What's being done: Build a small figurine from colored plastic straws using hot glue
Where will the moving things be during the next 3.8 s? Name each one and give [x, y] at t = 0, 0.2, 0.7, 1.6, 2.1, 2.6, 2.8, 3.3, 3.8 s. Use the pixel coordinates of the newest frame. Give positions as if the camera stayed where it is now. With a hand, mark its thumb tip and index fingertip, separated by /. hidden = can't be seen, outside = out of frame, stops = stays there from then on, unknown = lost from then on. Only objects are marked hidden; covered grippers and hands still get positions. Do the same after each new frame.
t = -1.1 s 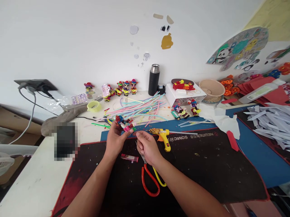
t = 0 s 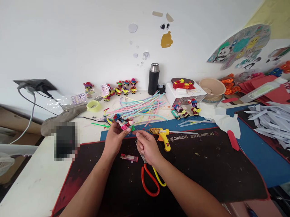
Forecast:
small multicolored straw figurine: [124, 124] [125, 124] [128, 126] [129, 126] [129, 126] [126, 123] [128, 125] [129, 126] [131, 127]
left hand: [131, 127]/[125, 121] [132, 128]/[127, 121] [135, 130]/[128, 121] [137, 133]/[130, 124] [136, 132]/[130, 124] [129, 128]/[129, 123] [131, 130]/[130, 126] [132, 132]/[130, 124] [135, 134]/[132, 125]
right hand: [136, 132]/[134, 135] [136, 132]/[135, 135] [136, 132]/[135, 135] [138, 130]/[139, 138] [138, 131]/[138, 138] [138, 131]/[136, 137] [138, 132]/[136, 138] stops

